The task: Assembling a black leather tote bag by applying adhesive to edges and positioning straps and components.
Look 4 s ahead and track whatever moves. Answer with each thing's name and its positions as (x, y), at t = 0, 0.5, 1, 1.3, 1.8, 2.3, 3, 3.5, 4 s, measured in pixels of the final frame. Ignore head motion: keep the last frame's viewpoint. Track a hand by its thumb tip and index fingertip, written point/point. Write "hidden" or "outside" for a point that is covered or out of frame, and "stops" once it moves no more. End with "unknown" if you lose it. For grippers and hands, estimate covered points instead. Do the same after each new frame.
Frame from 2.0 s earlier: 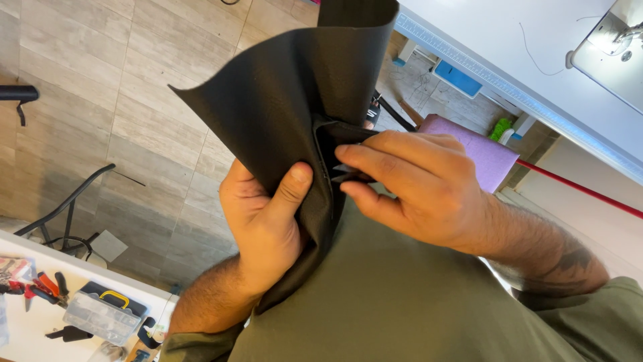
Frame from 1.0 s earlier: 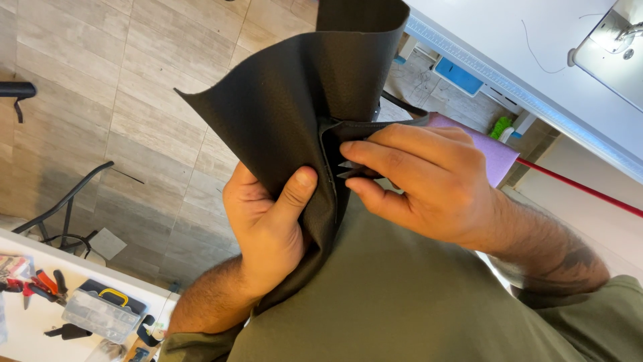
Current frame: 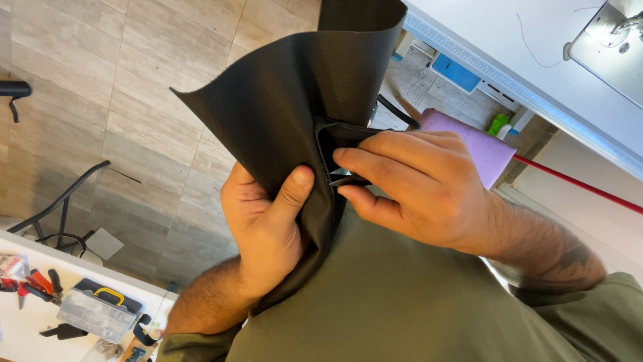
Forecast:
black leather panel with strap: (301, 124) (306, 125) (312, 124) (316, 124) (317, 119) (282, 105) (277, 113) (283, 115) (285, 111)
black thread snips: (352, 178) (358, 181) (364, 182) (365, 182) (364, 176) (356, 155) (342, 165) (361, 163) (357, 158)
left hand: (304, 170)/(291, 153) (309, 172)/(294, 152) (314, 172)/(298, 148) (317, 172)/(302, 158) (317, 166)/(301, 160) (298, 152)/(275, 136) (295, 161)/(275, 157) (300, 162)/(279, 155) (297, 158)/(279, 151)
right hand: (343, 188)/(343, 157) (348, 189)/(352, 161) (356, 190)/(359, 162) (360, 189)/(361, 163) (362, 185)/(364, 160) (353, 159)/(357, 133) (346, 171)/(347, 147) (358, 157)/(353, 135) (371, 160)/(352, 148)

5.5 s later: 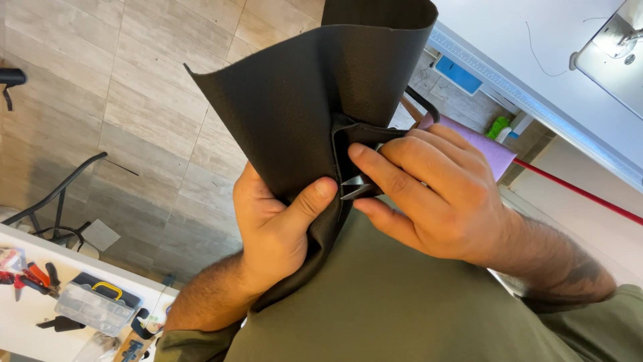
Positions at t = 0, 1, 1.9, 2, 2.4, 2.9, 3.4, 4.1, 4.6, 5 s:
black leather panel with strap: (311, 121) (308, 119) (309, 120) (309, 120) (309, 125) (306, 132) (308, 136) (319, 149) stops
black thread snips: (362, 188) (364, 190) (374, 188) (374, 192) (372, 193) (372, 200) (374, 204) (379, 216) stops
left hand: (326, 182)/(305, 149) (327, 180)/(304, 156) (324, 183)/(305, 152) (324, 184)/(303, 155) (324, 188)/(304, 157) (323, 196)/(303, 163) (328, 200)/(306, 169) (335, 212)/(314, 180) (337, 214)/(317, 179) (334, 212)/(318, 172)
right hand: (360, 205)/(358, 151) (362, 205)/(365, 166) (359, 202)/(371, 168) (357, 206)/(370, 174) (351, 208)/(370, 178) (354, 214)/(371, 181) (355, 219)/(372, 186) (360, 230)/(377, 198) (362, 223)/(380, 193) (360, 226)/(381, 193)

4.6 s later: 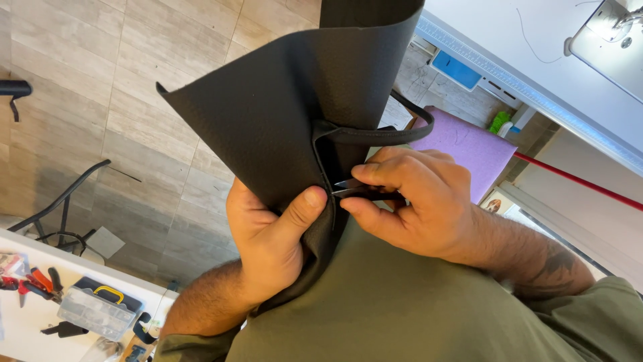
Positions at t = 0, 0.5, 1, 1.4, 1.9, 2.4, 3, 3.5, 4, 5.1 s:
black leather panel with strap: (297, 127) (298, 121) (300, 117) (303, 119) (301, 122) (303, 125) (303, 129) (303, 124) (310, 124) (309, 122)
left hand: (315, 190)/(295, 157) (310, 187)/(296, 149) (311, 181)/(298, 146) (314, 184)/(296, 141) (314, 188)/(297, 148) (317, 193)/(300, 153) (317, 194)/(300, 155) (314, 189)/(298, 151) (314, 189)/(303, 147) (312, 188)/(303, 146)

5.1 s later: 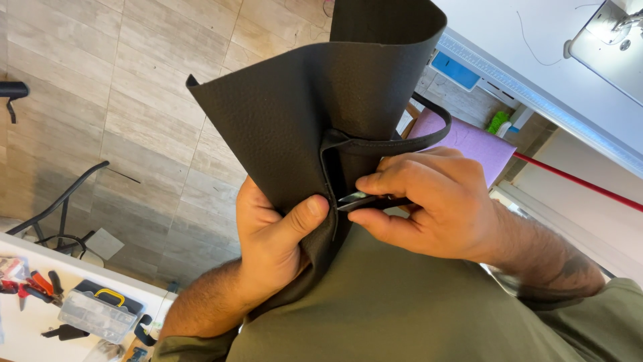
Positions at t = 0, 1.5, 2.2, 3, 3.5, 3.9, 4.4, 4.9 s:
black thread snips: (368, 202) (363, 203) (367, 203) (371, 206) (373, 205) (427, 195) (347, 264) (351, 260)
left hand: (319, 200)/(309, 158) (314, 201)/(303, 157) (320, 206)/(306, 164) (324, 209)/(307, 165) (324, 211)/(307, 166) (324, 206)/(309, 160) (292, 197)/(292, 146) (290, 180)/(283, 136)
right hand: (353, 217)/(368, 185) (347, 214)/(365, 182) (352, 217)/(370, 185) (355, 221)/(373, 188) (358, 222)/(375, 186) (406, 213)/(411, 169) (342, 261)/(393, 247) (348, 255)/(397, 243)

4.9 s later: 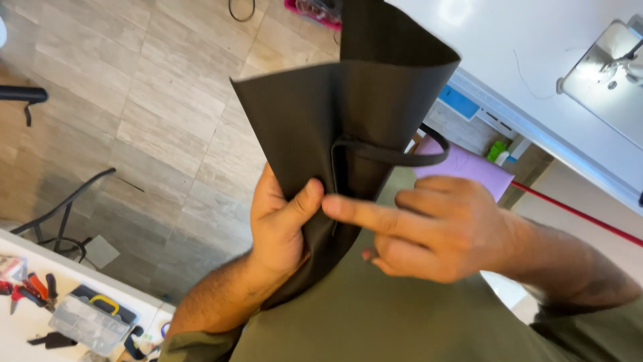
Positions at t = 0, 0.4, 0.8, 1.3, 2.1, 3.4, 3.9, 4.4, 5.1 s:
black leather panel with strap: (337, 143) (325, 142) (316, 140) (312, 147) (317, 145) (314, 136) (315, 139) (311, 140) (302, 145)
black thread snips: (370, 257) (404, 289) (392, 200) (371, 197) (370, 190) (368, 190) (367, 190) (364, 193) (353, 196)
left hand: (315, 184)/(308, 146) (316, 181)/(309, 142) (319, 181)/(305, 148) (322, 191)/(306, 161) (326, 189)/(311, 157) (323, 182)/(306, 156) (323, 185)/(306, 158) (321, 190)/(303, 159) (310, 196)/(294, 168)
right hand: (368, 251)/(412, 244) (400, 283)/(424, 262) (379, 214)/(382, 166) (366, 200)/(366, 169) (368, 194)/(368, 164) (366, 195)/(364, 165) (364, 197)/(362, 164) (362, 199)/(359, 168) (349, 205)/(348, 169)

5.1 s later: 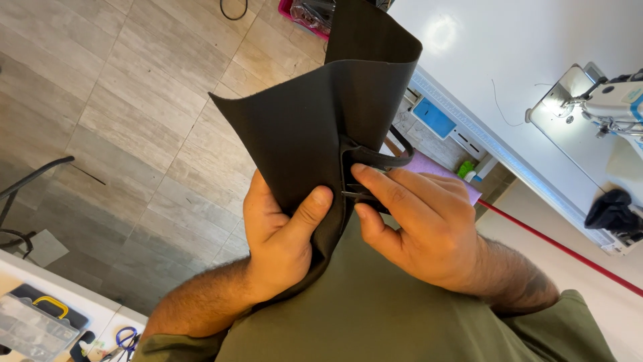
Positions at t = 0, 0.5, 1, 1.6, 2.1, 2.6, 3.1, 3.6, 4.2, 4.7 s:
black leather panel with strap: (314, 141) (290, 147) (278, 148) (274, 145) (280, 145) (284, 145) (256, 131) (197, 134) (88, 167) (137, 208)
black thread snips: (363, 195) (339, 203) (328, 196) (324, 214) (310, 197) (377, 168) (441, 71) (330, 54) (233, 39) (114, 65)
left hand: (319, 192)/(303, 163) (296, 198)/(281, 169) (283, 198)/(271, 169) (284, 189)/(274, 171) (284, 182)/(281, 157) (285, 181)/(273, 148) (218, 165)/(225, 125) (136, 164)/(127, 114) outside (161, 267)/(160, 278)
right hand: (359, 203)/(359, 168) (335, 210)/(337, 179) (325, 204)/(325, 174) (306, 188)/(313, 192) (313, 182)/(322, 183) (351, 166)/(360, 172) (397, 68)/(421, 97) (283, 61)/(310, 52) (220, 77)/(243, 60) (139, 101)/(134, 78)

